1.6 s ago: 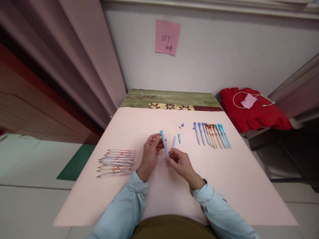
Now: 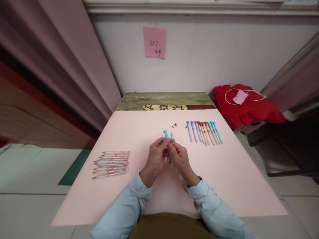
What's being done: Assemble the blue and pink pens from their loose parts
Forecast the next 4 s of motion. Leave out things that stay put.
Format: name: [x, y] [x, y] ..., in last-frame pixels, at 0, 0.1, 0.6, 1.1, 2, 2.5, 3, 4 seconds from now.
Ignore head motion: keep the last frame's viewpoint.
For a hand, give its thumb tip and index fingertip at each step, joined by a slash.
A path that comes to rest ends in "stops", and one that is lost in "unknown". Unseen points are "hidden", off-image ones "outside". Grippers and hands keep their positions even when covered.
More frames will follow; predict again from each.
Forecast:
light blue pen with turquoise topper: [169, 148] [167, 144] [169, 143] [168, 144] [168, 136] [166, 138] [160, 145] [182, 137]
left hand: [169, 138]/[172, 141] [168, 137]/[170, 140] [168, 136]/[172, 141] [166, 131]/[167, 136] [163, 132]/[169, 134] [165, 136]/[172, 139] [159, 132]/[161, 135] [151, 131]/[154, 133]
right hand: [170, 144]/[168, 152] [168, 146]/[166, 153] [171, 144]/[167, 154] [169, 145]/[163, 150] [169, 141]/[167, 145] [167, 142]/[164, 149] [162, 145]/[158, 152] [182, 139]/[183, 140]

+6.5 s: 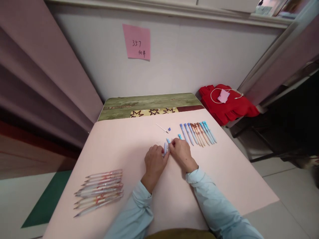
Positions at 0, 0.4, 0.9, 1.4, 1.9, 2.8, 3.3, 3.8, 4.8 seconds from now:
pale blue pen barrel: [165, 149] [168, 149] [170, 150] [168, 147] [139, 137] [153, 142] [145, 141] [141, 142] [158, 149]
left hand: [167, 152]/[164, 154] [169, 154]/[164, 155] [169, 155]/[165, 154] [170, 151]/[165, 152] [141, 139]/[141, 141] [154, 142]/[157, 140] [146, 142]/[146, 140] [148, 139]/[148, 141] [169, 151]/[168, 147]
right hand: [173, 143]/[173, 145] [175, 141]/[175, 144] [182, 138]/[180, 140] [180, 134]/[179, 136] [159, 129]/[159, 131] [178, 134]/[178, 132] [181, 136]/[180, 137] [178, 144]/[175, 144] [170, 143]/[170, 140]

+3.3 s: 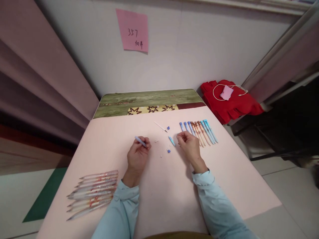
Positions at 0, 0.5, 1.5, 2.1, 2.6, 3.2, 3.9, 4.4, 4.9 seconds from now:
pale blue pen barrel: [141, 142] [137, 143] [155, 151] [153, 151] [133, 144] [134, 143] [137, 144] [141, 145] [143, 145]
turquoise pen upper section: [171, 141] [171, 141] [163, 150] [163, 149] [142, 138] [142, 138] [145, 139] [151, 142] [153, 142]
left hand: [142, 143]/[143, 140] [145, 139]/[145, 142] [167, 153]/[166, 148] [167, 153]/[166, 149] [146, 140]/[144, 137] [146, 140]/[144, 137] [149, 141]/[147, 138] [154, 145]/[151, 141] [156, 145]/[154, 142]
right hand: [180, 136]/[179, 137] [177, 144]/[174, 144] [168, 145]/[168, 142] [166, 144]/[169, 145] [171, 144]/[170, 145] [170, 151]/[172, 151] [164, 155]/[161, 155] [163, 155]/[160, 156] [163, 152]/[161, 152]

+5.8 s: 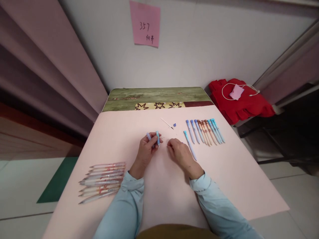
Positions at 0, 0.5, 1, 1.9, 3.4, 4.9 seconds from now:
pale blue pen barrel: [149, 137] [156, 142] [157, 143] [154, 142] [150, 139] [161, 144]
turquoise pen upper section: [158, 137] [167, 141] [169, 143] [167, 143] [162, 138] [169, 147]
left hand: [159, 136]/[160, 136] [168, 143]/[167, 142] [170, 148]/[169, 146] [166, 146]/[166, 143] [163, 142]/[161, 140] [171, 148]/[171, 147]
right hand: [170, 146]/[169, 147] [177, 136]/[178, 134] [174, 142]/[174, 141] [177, 141]/[176, 139] [169, 124]/[169, 125] [164, 129]/[164, 130]

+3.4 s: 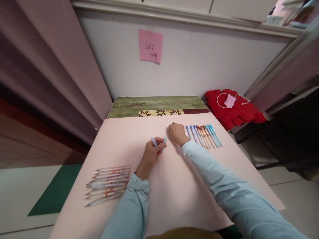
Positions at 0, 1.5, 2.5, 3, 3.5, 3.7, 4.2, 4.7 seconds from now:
pale blue pen barrel: [154, 142] [164, 147] [167, 148] [167, 147] [160, 143] stops
turquoise pen upper section: [165, 141] [172, 149] [175, 152] [174, 152] [169, 146] [166, 144] stops
thin white ink refill: [167, 127] [168, 129] [168, 135] [169, 138] [159, 137] [154, 136] stops
left hand: [166, 144]/[164, 142] [174, 149]/[173, 149] [177, 152]/[176, 155] [176, 152]/[175, 155] [170, 144]/[171, 145] [167, 142]/[168, 143] [169, 142]/[166, 144] [170, 144]/[166, 145]
right hand: [170, 129]/[170, 130] [167, 132]/[167, 133] [168, 138]/[170, 140] [168, 142]/[169, 143] [177, 140]/[177, 141] [170, 145]/[170, 145] [168, 148]/[168, 146] [171, 146]/[170, 145]

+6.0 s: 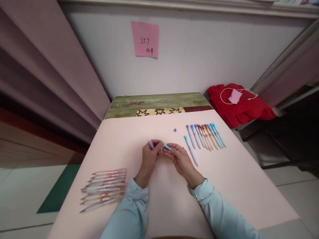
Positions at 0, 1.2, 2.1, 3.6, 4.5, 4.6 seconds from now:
pale blue pen barrel: [152, 145] [150, 145] [148, 144] [154, 147] [162, 159] [158, 164]
turquoise pen upper section: [167, 147] [167, 145] [167, 144] [168, 145] [177, 146] [181, 144]
thin white ink refill: [149, 140] [146, 140] [144, 138] [151, 141] [166, 150] [163, 150]
left hand: [163, 143]/[161, 144] [162, 143]/[159, 142] [160, 142]/[159, 141] [166, 145]/[164, 145] [162, 158]/[160, 156] [161, 158]/[160, 157]
right hand: [170, 148]/[170, 146] [171, 146]/[171, 148] [173, 145]/[173, 147] [172, 146]/[173, 144] [179, 144]/[179, 144] [181, 143]/[183, 142]

